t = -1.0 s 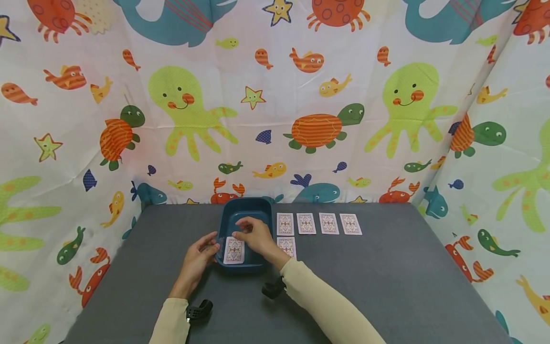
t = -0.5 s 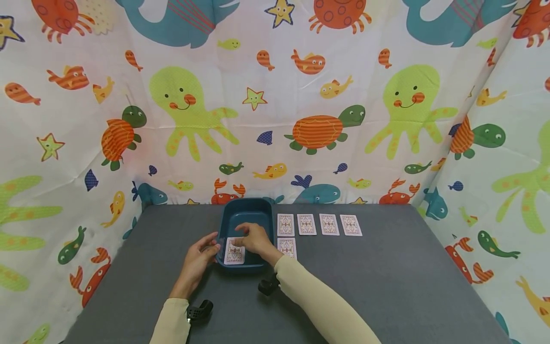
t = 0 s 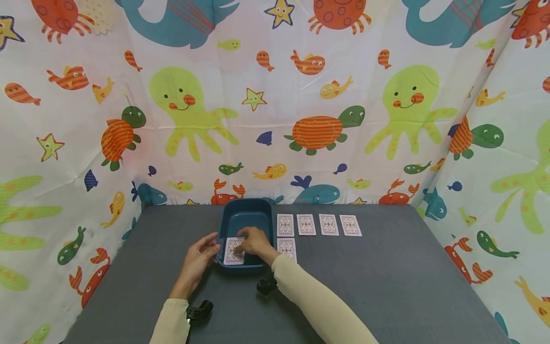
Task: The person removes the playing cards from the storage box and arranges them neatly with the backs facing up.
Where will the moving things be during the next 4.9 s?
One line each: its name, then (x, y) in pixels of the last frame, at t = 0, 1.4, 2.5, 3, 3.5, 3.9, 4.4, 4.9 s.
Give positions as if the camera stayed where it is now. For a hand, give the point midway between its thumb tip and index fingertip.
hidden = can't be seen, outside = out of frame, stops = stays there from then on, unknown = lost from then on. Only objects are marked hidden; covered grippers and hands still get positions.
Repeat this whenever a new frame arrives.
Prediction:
pink-backed playing card: (235, 250) (233, 245) (237, 229) (249, 228) (260, 233) (271, 237) (289, 242) (300, 243)
right hand: (239, 242) (242, 232) (248, 215) (260, 214) (271, 218) (281, 221) (298, 226) (309, 227)

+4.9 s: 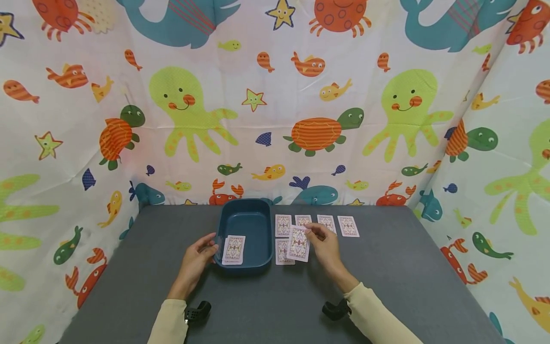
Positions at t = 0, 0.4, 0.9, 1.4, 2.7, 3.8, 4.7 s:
pink-backed playing card: (299, 244) (306, 245) (306, 248) stops
right hand: (307, 228) (312, 229) (312, 232) (313, 236) (321, 236) (300, 235) (273, 231)

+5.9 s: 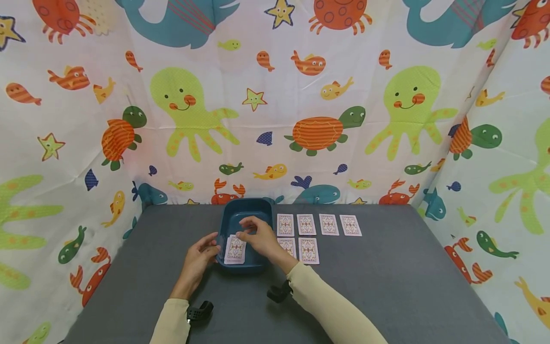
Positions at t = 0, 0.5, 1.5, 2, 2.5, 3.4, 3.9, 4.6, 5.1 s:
pink-backed playing card: (235, 249) (235, 249) (236, 249) (238, 249) (236, 245) (238, 229) (247, 229) (264, 234) (285, 239)
right hand: (240, 228) (238, 231) (243, 241) (244, 243) (245, 231) (249, 216) (259, 217) (277, 221) (295, 226)

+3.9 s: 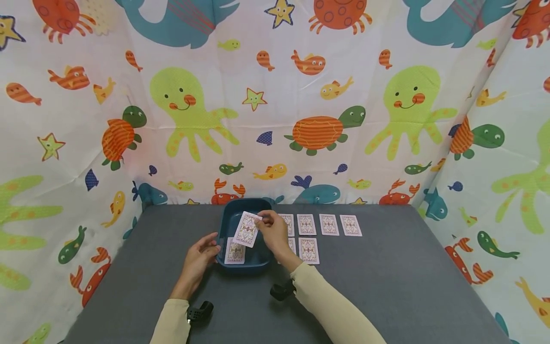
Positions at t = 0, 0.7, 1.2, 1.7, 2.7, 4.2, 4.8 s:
pink-backed playing card: (247, 229) (264, 234) (285, 239) (301, 243) (329, 246) (331, 249) (331, 251)
right hand: (259, 217) (277, 221) (295, 226) (311, 229) (336, 232) (338, 237) (339, 236)

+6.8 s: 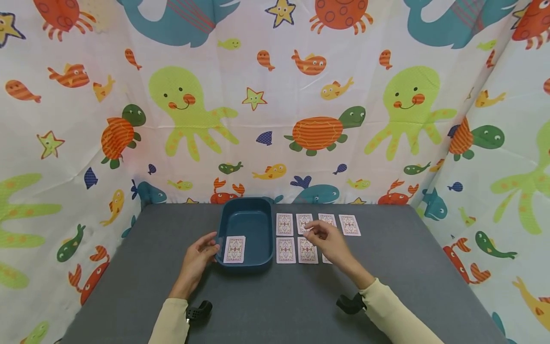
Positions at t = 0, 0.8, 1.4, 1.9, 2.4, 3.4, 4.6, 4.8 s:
right hand: (306, 231) (284, 229) (264, 227) (253, 227) (246, 225) (240, 227) (241, 242) (241, 242)

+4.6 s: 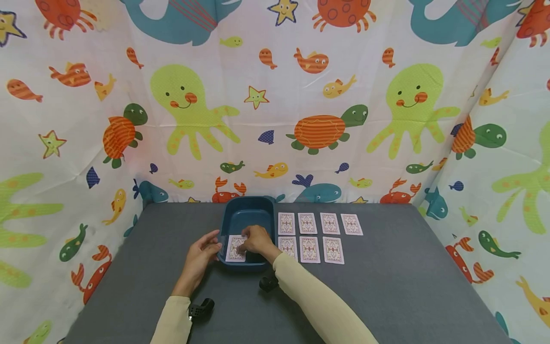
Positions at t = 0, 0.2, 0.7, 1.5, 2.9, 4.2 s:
pink-backed playing card: (236, 248) (237, 248) (238, 248) (237, 238) (247, 230) (297, 234)
right hand: (243, 241) (243, 242) (244, 243) (245, 225) (258, 217) (307, 222)

